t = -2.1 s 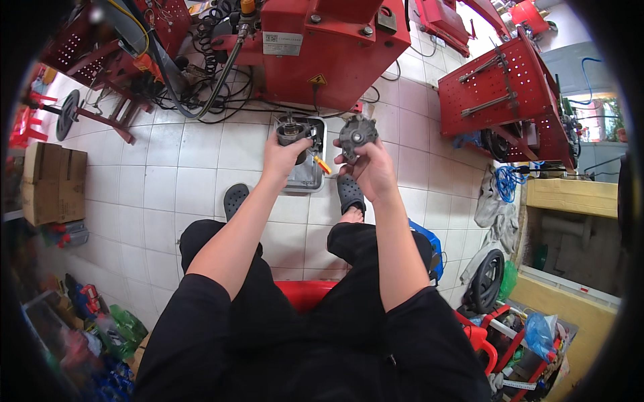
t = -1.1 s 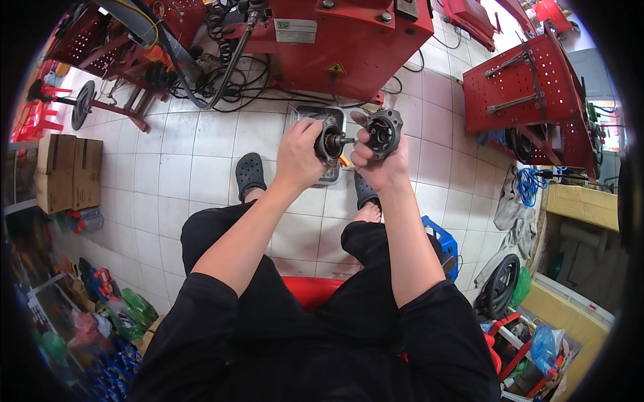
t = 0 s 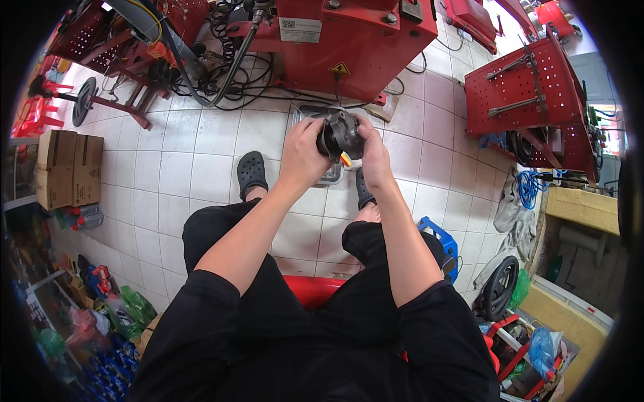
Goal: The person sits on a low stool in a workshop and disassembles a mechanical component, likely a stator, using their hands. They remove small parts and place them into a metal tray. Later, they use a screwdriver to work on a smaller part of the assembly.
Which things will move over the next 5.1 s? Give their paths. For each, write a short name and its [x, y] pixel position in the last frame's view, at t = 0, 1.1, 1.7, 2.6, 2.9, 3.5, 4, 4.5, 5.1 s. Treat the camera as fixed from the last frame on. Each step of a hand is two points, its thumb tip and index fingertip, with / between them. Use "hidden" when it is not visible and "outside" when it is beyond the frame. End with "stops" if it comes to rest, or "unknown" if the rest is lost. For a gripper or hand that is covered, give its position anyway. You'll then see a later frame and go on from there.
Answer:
grey metal motor end cap with brushes: [346, 134] [398, 120] [410, 123] [398, 124] [391, 123] [371, 129] [373, 128] [378, 126] [400, 122]
cylindrical motor body with shaft: [326, 139] [294, 146] [322, 163] [317, 161] stops
left hand: [333, 153]/[328, 124] [308, 155]/[292, 150] [327, 169]/[314, 161] [323, 164]/[317, 154] [324, 180]/[322, 180] [327, 177]/[326, 181] [329, 178]/[329, 178] [331, 181]/[329, 178] [336, 150]/[334, 154]
right hand: [362, 125]/[347, 115] [418, 113]/[383, 102] [430, 117]/[401, 108] [412, 118]/[394, 112] [402, 119]/[388, 117] [380, 123]/[364, 122] [379, 124]/[368, 125] [384, 121]/[375, 121] [407, 116]/[396, 111]

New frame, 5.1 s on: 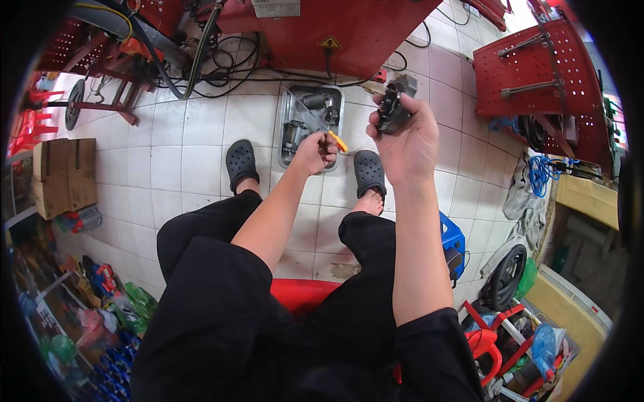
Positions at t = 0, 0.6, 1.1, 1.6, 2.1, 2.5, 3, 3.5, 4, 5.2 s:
grey metal motor end cap with brushes: [396, 105] [358, 97] [348, 107] [350, 110] [340, 109] [330, 114] [332, 111] [365, 112] [353, 121] [361, 121]
left hand: [327, 136]/[325, 141] [311, 95]/[324, 97] [326, 101]/[330, 76] [329, 103]/[331, 78] [323, 100]/[321, 75] [320, 110]/[319, 83] [318, 101]/[316, 78] [299, 88]/[305, 75] [326, 98]/[334, 89] [307, 80]/[315, 73]
right hand: [405, 97]/[391, 91] [341, 112]/[364, 73] [378, 95]/[328, 103] [379, 96]/[332, 102] [368, 93]/[327, 102] [353, 94]/[319, 112] [363, 99]/[325, 108] [409, 105]/[342, 96] [383, 101]/[340, 100] [398, 95]/[344, 106]

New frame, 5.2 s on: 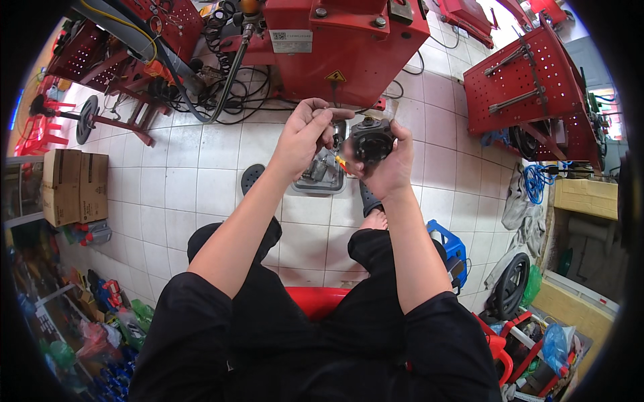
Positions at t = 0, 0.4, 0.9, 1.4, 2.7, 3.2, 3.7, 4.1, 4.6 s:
grey metal motor end cap with brushes: [370, 142] [364, 141] [358, 145] [355, 147] [362, 145] [362, 143] [358, 144] stops
left hand: [328, 110]/[333, 104] [338, 123]/[341, 116] [337, 135]/[338, 125] [334, 139]/[331, 126] [344, 133]/[337, 121] [335, 118]/[334, 114] [311, 120]/[308, 108] [311, 117]/[310, 101] [324, 110]/[323, 106]
right hand: [397, 120]/[357, 130] [387, 117]/[354, 129] [369, 124]/[346, 132] [365, 124]/[345, 135] [379, 122]/[348, 133] [384, 119]/[351, 131] [376, 120]/[346, 137] [368, 122]/[342, 137] [368, 121]/[343, 137]

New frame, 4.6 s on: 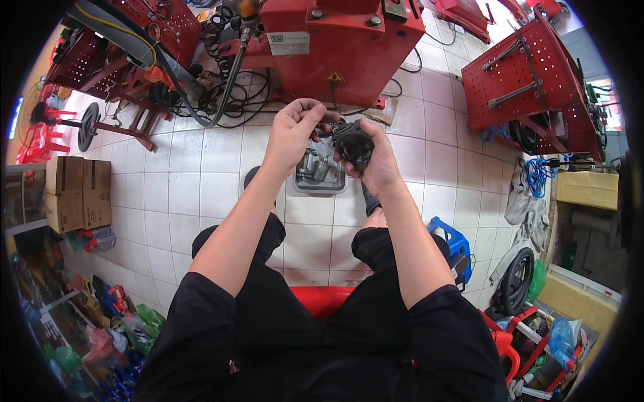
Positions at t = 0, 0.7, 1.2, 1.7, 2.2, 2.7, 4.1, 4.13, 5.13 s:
grey metal motor end cap with brushes: [353, 144] [349, 146] [349, 146] [349, 148] [350, 149] [355, 150] [364, 144] [363, 145] [331, 125]
small metal screw: [309, 118] [313, 114] [332, 117] hidden hidden hidden hidden hidden hidden
left hand: [322, 109]/[321, 107] [310, 106]/[323, 104] [327, 116]/[332, 107] [336, 129]/[340, 121] [336, 136]/[343, 126] [344, 143]/[349, 125] [355, 158]/[359, 129] [355, 158]/[359, 130] [331, 136]/[335, 113]
right hand: [366, 119]/[341, 136] [358, 121]/[337, 139] [358, 121]/[339, 136] [354, 124]/[339, 137] [355, 124]/[340, 136] [362, 123]/[345, 135] [392, 134]/[347, 122] [391, 133]/[348, 121] [368, 133]/[356, 118]

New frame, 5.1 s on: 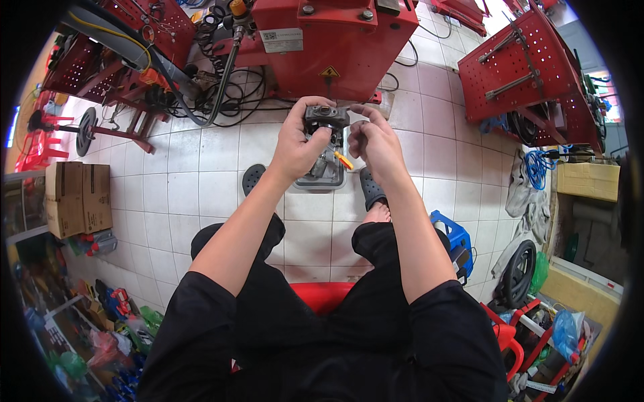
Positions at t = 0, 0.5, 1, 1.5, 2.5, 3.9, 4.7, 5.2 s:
grey metal motor end cap with brushes: [325, 120] [323, 120] [329, 125] [332, 125] [340, 131] [300, 103] [296, 102] [313, 276]
long screwdriver with yellow and red handle: [337, 154] [337, 154] [337, 154] [337, 154] [337, 154] [337, 154] [367, 148] outside
small metal screw: hidden [354, 117] [360, 114] [338, 119] hidden hidden hidden hidden
left hand: [325, 131]/[329, 107] [322, 115]/[322, 102] [329, 126]/[332, 112] [333, 128]/[333, 112] [342, 130]/[344, 118] [280, 91]/[289, 83] [279, 88]/[290, 83] [308, 276]/[312, 255]
right hand: [363, 126]/[351, 112] [367, 116]/[362, 109] [368, 111]/[361, 106] [361, 119]/[356, 113] [358, 125]/[355, 117] [343, 164]/[348, 158] [375, 162]/[380, 157] [543, 367]/[553, 344]

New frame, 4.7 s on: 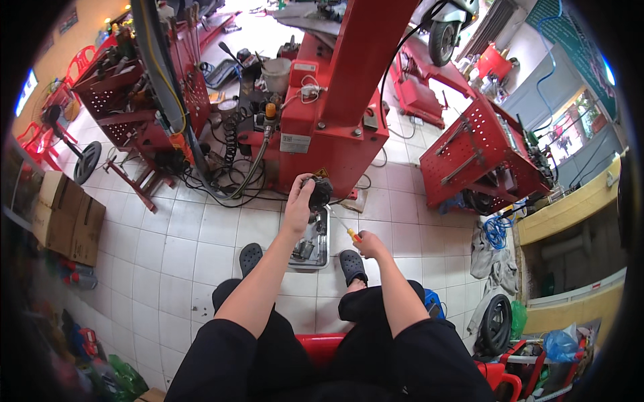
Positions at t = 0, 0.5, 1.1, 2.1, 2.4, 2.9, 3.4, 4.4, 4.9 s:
grey metal motor end cap with brushes: [318, 191] [330, 298] [346, 325] [351, 326] [353, 326] [352, 325] [352, 327] [351, 332] [352, 333]
long screwdriver with yellow and red handle: [350, 231] [460, 295] outside outside outside outside outside [496, 357] [494, 358]
left hand: [309, 180]/[315, 178] [329, 294]/[330, 282] [350, 327]/[351, 314] [354, 331]/[355, 317] [355, 330]/[357, 318] [349, 325]/[355, 315] [349, 325]/[356, 317] [351, 330]/[357, 320] [352, 331]/[359, 323]
right hand: [355, 243]/[359, 239] [489, 284]/[488, 273] outside/[538, 396] outside/[526, 392] outside/[527, 392] outside/[523, 389] outside/[520, 392] [548, 321]/[544, 298] [546, 321]/[543, 299]

